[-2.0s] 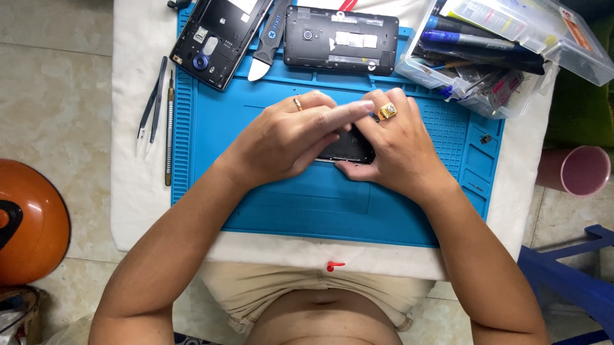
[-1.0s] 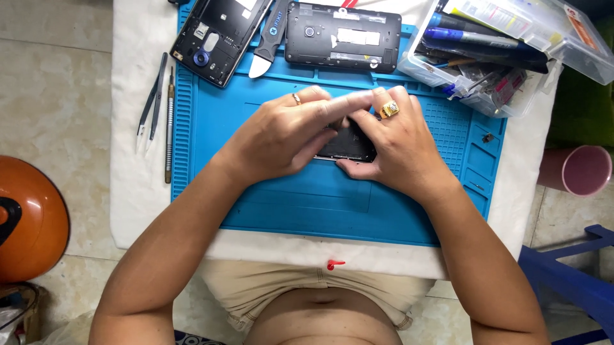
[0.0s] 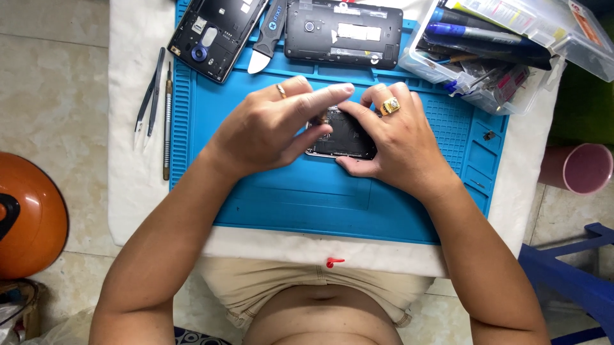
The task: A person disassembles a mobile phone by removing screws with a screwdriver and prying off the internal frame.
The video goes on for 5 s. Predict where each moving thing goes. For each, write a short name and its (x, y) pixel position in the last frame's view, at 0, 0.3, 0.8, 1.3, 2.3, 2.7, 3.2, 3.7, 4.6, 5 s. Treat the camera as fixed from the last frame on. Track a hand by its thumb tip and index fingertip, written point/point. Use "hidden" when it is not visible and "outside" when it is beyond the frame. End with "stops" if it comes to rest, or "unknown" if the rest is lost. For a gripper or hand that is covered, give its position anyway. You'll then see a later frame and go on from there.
bronze precision screwdriver: (321, 117) (316, 114) (320, 120) (321, 115) (319, 111) (314, 97) (279, 60) (270, 62) (317, 117) (324, 122)
left hand: (329, 124)/(342, 90) (326, 120)/(339, 87) (326, 125)/(349, 96) (320, 122)/(348, 89) (322, 120)/(344, 84) (320, 114)/(320, 63) (292, 68)/(286, 56) (290, 71)/(276, 54) (327, 129)/(336, 95) (323, 125)/(351, 101)

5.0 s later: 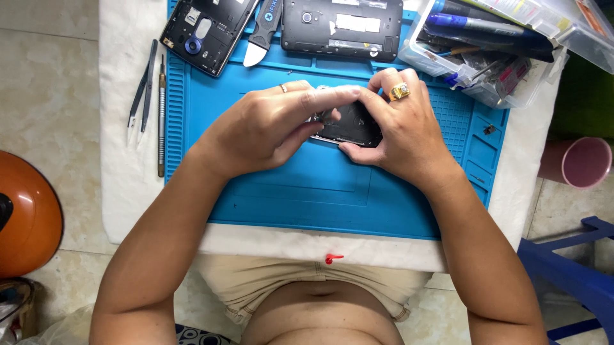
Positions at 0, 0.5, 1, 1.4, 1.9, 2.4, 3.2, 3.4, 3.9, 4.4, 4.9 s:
left hand: (322, 120)/(350, 94) (329, 124)/(354, 107) (327, 123)/(350, 90) (321, 123)/(349, 93) (331, 125)/(350, 106) (324, 119)/(351, 93) (325, 119)/(351, 94) (333, 127)/(347, 98) stops

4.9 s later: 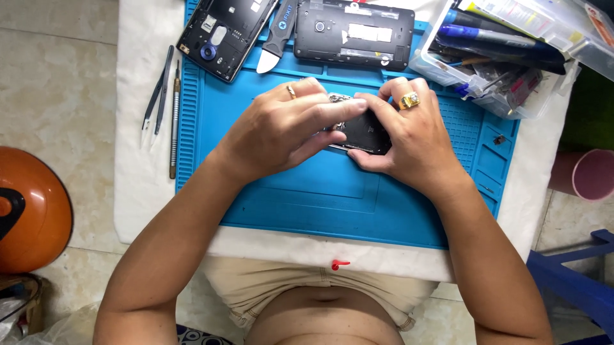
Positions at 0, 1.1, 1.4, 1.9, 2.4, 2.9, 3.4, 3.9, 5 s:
bronze precision screwdriver: (332, 127) (334, 121) (337, 117) (336, 120) (334, 113) (321, 113) (323, 109) (325, 116) (330, 111)
left hand: (343, 135)/(357, 105) (339, 127)/(360, 99) (333, 120)/(362, 92) (334, 124)/(364, 98) (335, 116)/(356, 89) (331, 116)/(344, 91) (328, 115)/(341, 85) (339, 123)/(350, 97) (331, 113)/(352, 88)
right hand: (350, 152)/(357, 97) (350, 154)/(360, 103) (350, 154)/(364, 96) (350, 155)/(368, 107) (351, 151)/(357, 98) (324, 135)/(335, 143) (322, 141)/(330, 145) (323, 141)/(328, 148) (320, 142)/(333, 156)

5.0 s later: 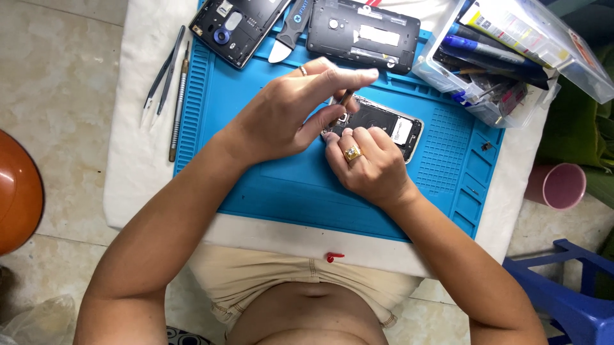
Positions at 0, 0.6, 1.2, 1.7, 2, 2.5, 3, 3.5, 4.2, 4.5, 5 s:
bronze precision screwdriver: (344, 101) (343, 101) (339, 97) (308, 61) (305, 54) (311, 67) (354, 120) (359, 131) hidden hidden hidden
left hand: (344, 104)/(370, 79) (339, 114)/(367, 78) (344, 114)/(360, 69) (331, 76)/(316, 62) (325, 61)/(309, 50) (332, 81)/(315, 53) (361, 138)/(374, 104) (362, 140)/(380, 116) (368, 141)/(394, 119) (363, 132)/(396, 114) (362, 129)/(397, 112)
right hand: (327, 132)/(338, 148) (328, 132)/(340, 146) (328, 133)/(345, 149) (336, 135)/(364, 95) (339, 145)/(358, 102) (345, 152)/(358, 109) (348, 148)/(362, 103) (348, 145)/(356, 112) stops

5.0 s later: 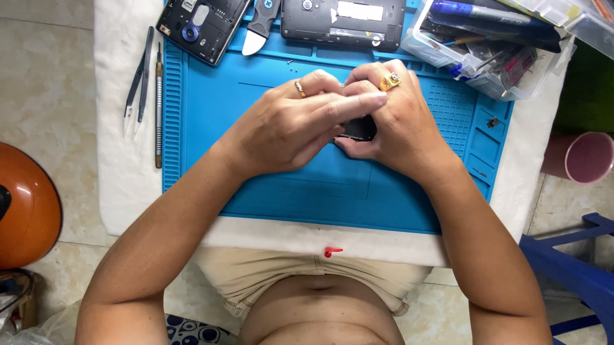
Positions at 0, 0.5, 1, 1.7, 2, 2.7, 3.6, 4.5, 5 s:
silver-edged phone with back cover off: (359, 125) (346, 121) (371, 110) (368, 116) stops
left hand: (342, 119)/(374, 99) (335, 112)/(359, 79) (345, 118)/(377, 80) (352, 125)/(379, 86) (348, 126)/(373, 87) (340, 120)/(372, 84) (342, 124)/(365, 80) (348, 121)/(372, 69) (345, 120)/(362, 69)
right hand: (335, 137)/(338, 98) (330, 135)/(356, 121) (341, 128)/(345, 134) (336, 139)/(336, 140) stops

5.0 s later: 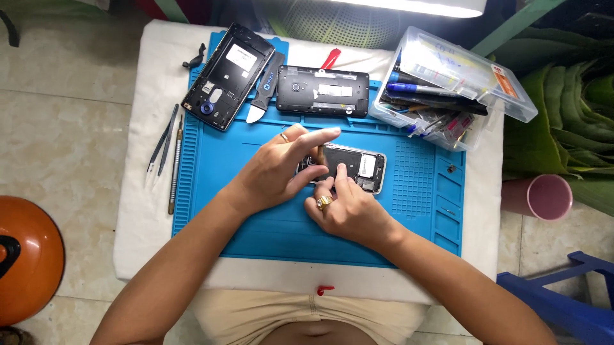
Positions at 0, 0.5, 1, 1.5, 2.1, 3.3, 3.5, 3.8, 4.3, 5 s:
silver-edged phone with back cover off: (346, 166) (346, 166) (344, 164) (333, 166) stops
bronze precision screwdriver: (320, 154) (319, 153) (316, 153) (294, 128) (261, 105) (315, 151) (319, 159) (319, 164) (317, 157) (316, 155)
left hand: (326, 168)/(335, 130) (328, 168)/(334, 129) (325, 169)/(328, 125) (313, 151)/(292, 100) (276, 113)/(269, 104) (320, 164)/(323, 133) (319, 162)/(339, 142) (325, 168)/(337, 146) (322, 163)/(333, 138) (319, 160)/(331, 135)
right hand: (316, 189)/(320, 187) (318, 188)/(319, 188) (317, 183)/(322, 185) (331, 160)/(334, 156) (311, 191)/(321, 153) (312, 192)/(321, 156) (312, 191)/(335, 163) (311, 189)/(329, 154) (315, 178)/(326, 158) (319, 164)/(325, 158)

